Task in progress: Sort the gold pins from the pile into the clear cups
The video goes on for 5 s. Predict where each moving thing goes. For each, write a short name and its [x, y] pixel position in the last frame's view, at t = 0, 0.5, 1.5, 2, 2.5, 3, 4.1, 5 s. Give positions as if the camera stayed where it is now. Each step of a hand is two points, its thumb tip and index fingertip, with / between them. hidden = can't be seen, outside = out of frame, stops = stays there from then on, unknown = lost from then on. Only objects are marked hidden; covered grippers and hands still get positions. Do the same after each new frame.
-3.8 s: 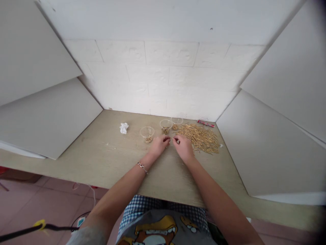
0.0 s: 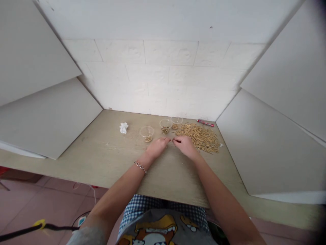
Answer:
gold pin: [171, 140] [171, 140] [169, 135] [171, 136] [175, 133] [172, 137] stops
left hand: [165, 144]/[169, 143] [166, 144]/[168, 144] [171, 136]/[171, 137] [170, 136]/[171, 140] [171, 136]/[173, 141] [169, 135]/[172, 140] [172, 136]/[170, 144] [169, 140]/[172, 136]
right hand: [174, 141]/[172, 145] [173, 141]/[172, 146] [170, 140]/[168, 136] [173, 136]/[172, 138] [176, 134]/[175, 140] [174, 138]/[174, 143] [177, 133]/[179, 142] [174, 138]/[174, 143]

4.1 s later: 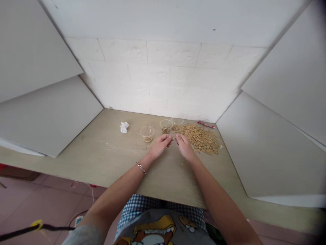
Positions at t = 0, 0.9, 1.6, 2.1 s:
left hand: [172, 136]/[170, 144] [169, 141]/[172, 136] [171, 142]/[172, 137] [173, 144]/[175, 142]
right hand: [177, 134]/[179, 143] [174, 139]/[174, 143] [173, 140]/[173, 144] [196, 132]/[194, 131]

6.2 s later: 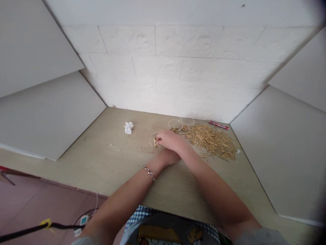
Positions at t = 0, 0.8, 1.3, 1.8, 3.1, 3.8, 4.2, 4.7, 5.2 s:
clear plastic cup with gold pins: [152, 142] [153, 136] stops
gold pin: hidden hidden hidden [183, 135] [180, 141] stops

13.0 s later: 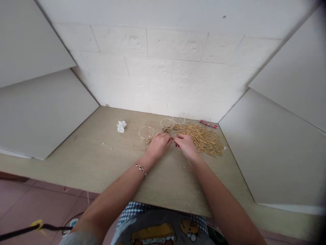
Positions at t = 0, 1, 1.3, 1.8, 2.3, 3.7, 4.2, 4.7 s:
right hand: [173, 139]/[174, 143] [174, 138]/[174, 144] [173, 135]/[172, 141] [171, 136]/[171, 138] [175, 134]/[173, 137] [173, 123]/[173, 125] [177, 131]/[178, 140] [176, 132]/[176, 140]

